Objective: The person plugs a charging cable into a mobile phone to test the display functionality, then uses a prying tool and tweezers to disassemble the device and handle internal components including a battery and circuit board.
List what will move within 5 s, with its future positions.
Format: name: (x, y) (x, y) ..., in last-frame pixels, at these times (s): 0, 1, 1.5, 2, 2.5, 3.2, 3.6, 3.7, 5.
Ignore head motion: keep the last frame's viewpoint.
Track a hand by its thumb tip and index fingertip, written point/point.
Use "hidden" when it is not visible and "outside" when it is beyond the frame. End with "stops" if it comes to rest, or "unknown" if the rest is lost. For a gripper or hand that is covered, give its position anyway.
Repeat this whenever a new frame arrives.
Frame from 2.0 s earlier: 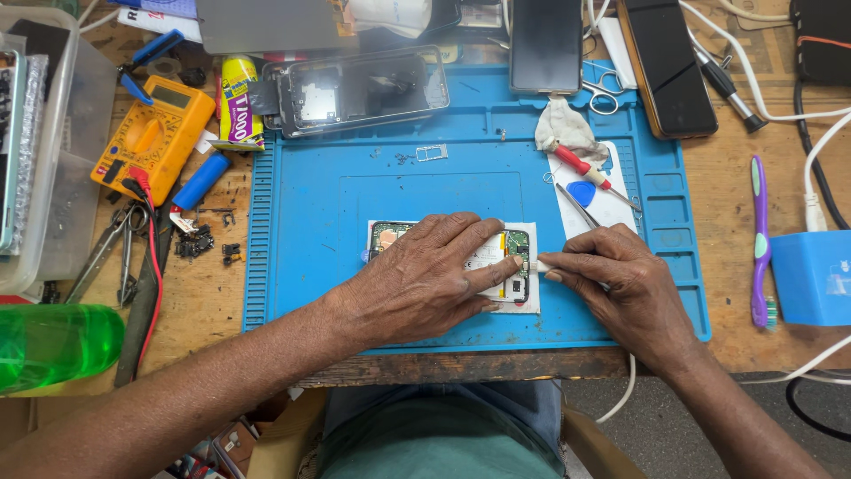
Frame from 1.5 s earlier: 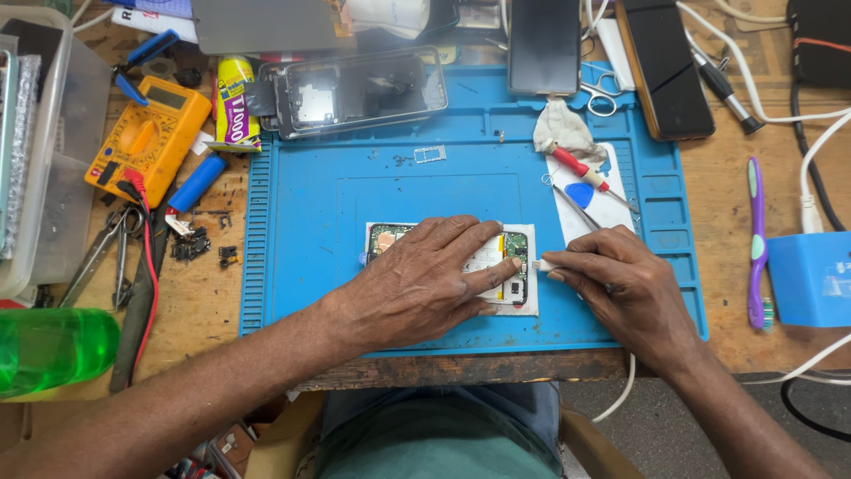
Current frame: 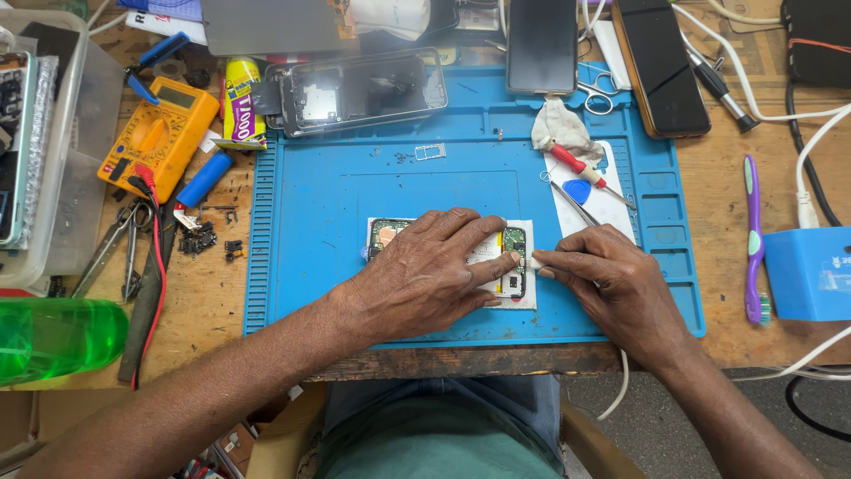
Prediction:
opened phone with exposed battery: (459, 258) (456, 260) (453, 260) (455, 263) (454, 262) (441, 284) (454, 153) (444, 139) (505, 188)
white charging cable: (540, 265) (540, 266) (537, 265) (538, 266) (572, 277) (566, 293) (649, 383) hidden hidden
left hand: (490, 307)/(513, 263) (489, 306)/(511, 262) (489, 304)/(512, 262) (491, 306)/(512, 264) (491, 308)/(511, 251) (488, 288)/(471, 246) (457, 132)/(450, 74) (452, 117)/(432, 54) (476, 194)/(482, 161)
right hand: (550, 280)/(537, 258) (550, 284)/(538, 256) (552, 284)/(545, 256) (550, 280)/(542, 261) (582, 293)/(579, 271) (567, 320)/(570, 284) (685, 270)/(683, 251) (698, 268)/(700, 249) (502, 111)/(504, 65)

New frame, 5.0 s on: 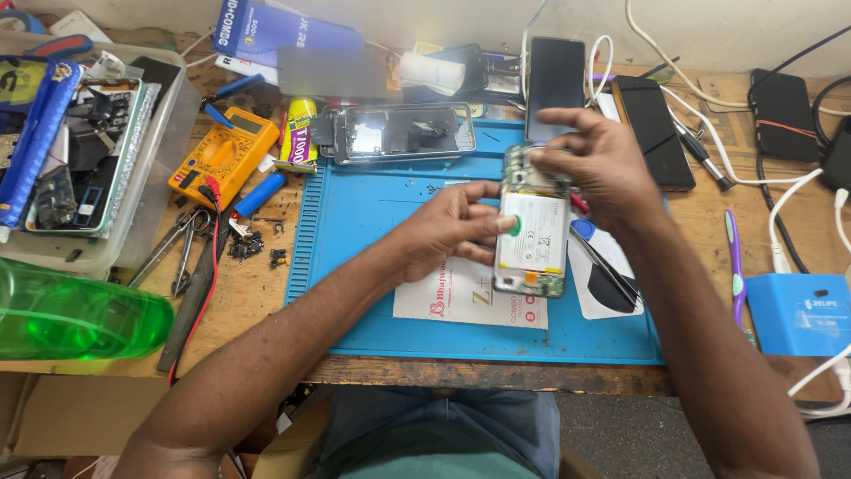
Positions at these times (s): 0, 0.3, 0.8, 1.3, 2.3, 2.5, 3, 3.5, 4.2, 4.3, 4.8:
opened phone with exposed battery: (533, 221) (514, 200) (498, 191) (490, 199) (499, 198) (501, 197) (477, 257) (464, 277) stops
left hand: (510, 222)/(514, 196) (500, 213)/(504, 181) (496, 202)/(490, 166) (500, 208)/(495, 166) (496, 211)/(486, 167) (493, 205)/(480, 164) (421, 120)/(404, 80) (524, 354)/(515, 326) (579, 443)/(611, 431) (577, 444)/(611, 435) (579, 444)/(597, 439)
right hand: (536, 156)/(539, 119) (552, 157)/(548, 125) (532, 175)/(528, 126) (525, 183)/(510, 128) (524, 172)/(530, 172) (521, 178)/(531, 165) (509, 255)/(487, 236) (519, 209)/(514, 191) (640, 168)/(646, 145) (628, 180)/(635, 159) (614, 243)/(629, 219)

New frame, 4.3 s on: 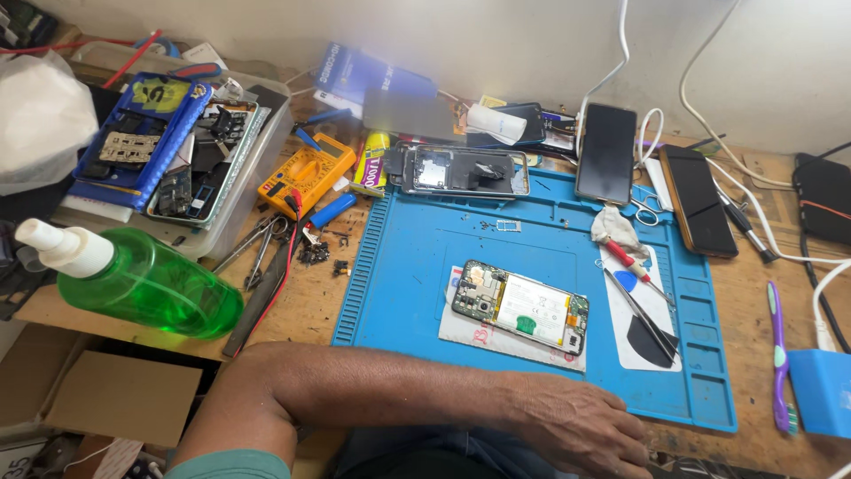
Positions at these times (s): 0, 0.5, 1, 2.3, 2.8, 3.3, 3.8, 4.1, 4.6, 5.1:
slim metal tweezers: (641, 314) (641, 314) (677, 262) (624, 303) stops
phone back housing in clear case: (465, 172) (465, 172) (465, 172) (472, 173) (472, 171) (481, 145) (466, 166) (466, 168) (454, 167) (454, 167)
left hand: outside/(647, 478) outside/(634, 478) (611, 472)/(633, 473) (443, 207)/(456, 137) (434, 206)/(457, 145) (434, 178)/(459, 110) (431, 194)/(456, 131) (433, 196)/(461, 132) (352, 79)/(349, 81) (260, 211)/(254, 222)
right hand: (669, 231)/(676, 214) (656, 286)/(670, 266) (679, 268)/(677, 254) (684, 221)/(690, 212) outside outside outside/(848, 254) outside/(840, 247) (815, 250)/(789, 246) (778, 259)/(758, 263)

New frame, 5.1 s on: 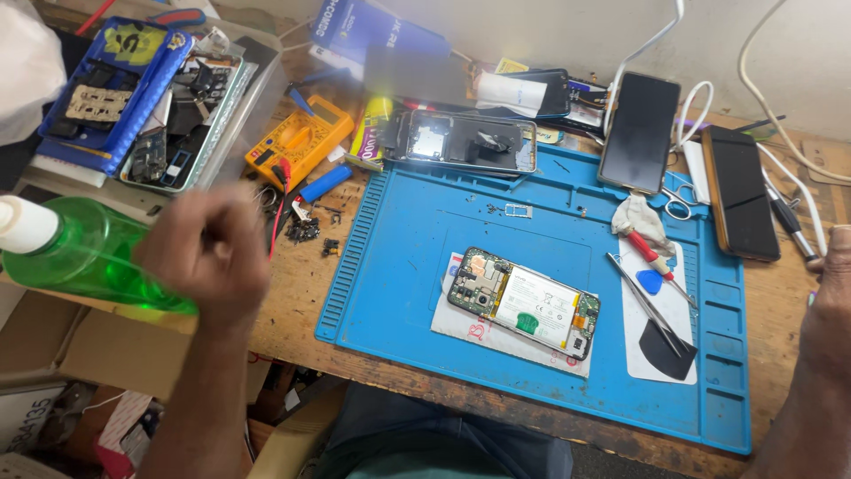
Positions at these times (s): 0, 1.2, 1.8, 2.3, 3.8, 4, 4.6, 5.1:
opened phone with exposed battery: (523, 303) (523, 303) (523, 303) (523, 303) (523, 303) (523, 303) (540, 307) (587, 253)
long metal tweezers with holes: (234, 219) (234, 219) (234, 219) (234, 219) (512, 241) (666, 288) (844, 251) (841, 256)
green spray bottle: (90, 253) (90, 253) (90, 253) (66, 257) (128, 281) stops
left hand: (245, 190)/(239, 201) (250, 231)/(256, 166) (146, 292)/outside (164, 272)/(20, 280) (444, 200)/(440, 185) (601, 232)/(595, 230) (530, 355)/(560, 284) (601, 248)/(619, 215)
right hand: (838, 266)/(811, 268) (804, 245)/(823, 223) (805, 254)/(783, 258) (792, 248)/(776, 253) (656, 268)/(675, 238) (656, 327)/(666, 255) (827, 260)/(817, 235) (806, 242)/(815, 246)

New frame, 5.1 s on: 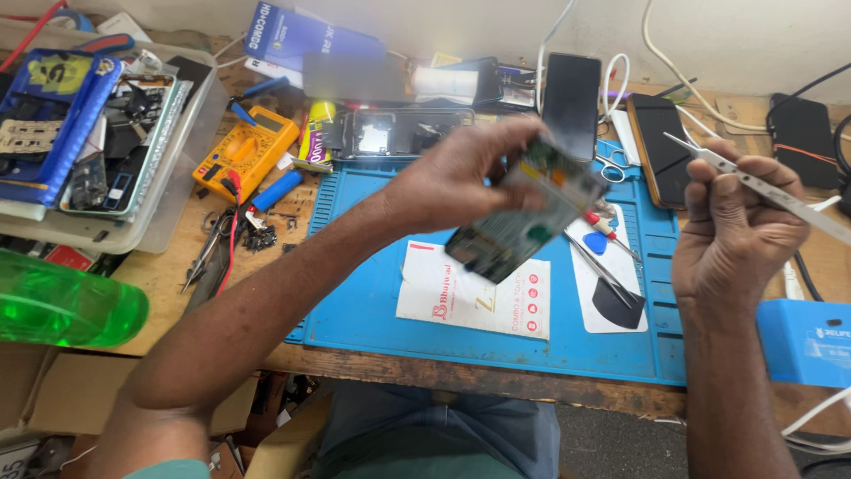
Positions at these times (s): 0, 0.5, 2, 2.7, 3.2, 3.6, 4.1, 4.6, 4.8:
opened phone with exposed battery: (527, 209) (542, 184) (536, 209) (538, 211) (542, 210) (539, 214) stops
long metal tweezers with holes: (761, 186) (747, 178) (728, 218) (730, 218) (739, 217) (733, 250) (720, 213) (728, 244) (727, 255)
left hand: (540, 203)/(553, 168) (533, 198)/(539, 170) (542, 223)/(547, 201) (544, 227)/(549, 203) (542, 226)/(548, 204) (542, 229)/(547, 205) stops
right hand: (730, 177)/(738, 179) (693, 163)/(762, 156) (596, 216)/(661, 192) (601, 205)/(662, 197) (619, 204)/(675, 197) (604, 218)/(660, 218) (618, 210)/(664, 198) (609, 222)/(663, 214) (603, 226)/(657, 226)

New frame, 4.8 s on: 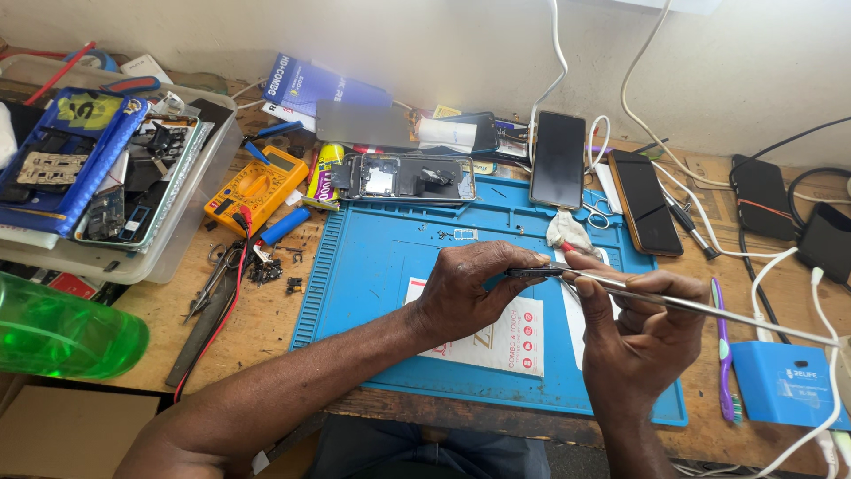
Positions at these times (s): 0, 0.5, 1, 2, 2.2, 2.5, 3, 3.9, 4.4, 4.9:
opened phone with exposed battery: (535, 271) (537, 272) (537, 269) (539, 272) (539, 272) (545, 274) (546, 274) (548, 275) stops
long metal tweezers with holes: (694, 306) (688, 293) (698, 337) (698, 345) (697, 345) (695, 331) (674, 366) (695, 333) (693, 310) (683, 291)
left hand: (538, 283)/(541, 263) (538, 283)/(544, 263) (538, 281)/(542, 262) (540, 288)/(543, 267) (540, 288)/(543, 267) (540, 289)/(546, 269) (542, 290)/(547, 270) (541, 291)/(546, 270) (538, 297)/(547, 279) (536, 298)/(545, 280)
right hand: (589, 278)/(635, 280) (599, 278)/(637, 272) (605, 296)/(634, 293) (599, 297)/(626, 297) (596, 297)/(625, 296) (601, 300)/(624, 294) (585, 308)/(608, 311) (608, 298)/(625, 295) (603, 297)/(600, 282) (619, 289)/(602, 281)

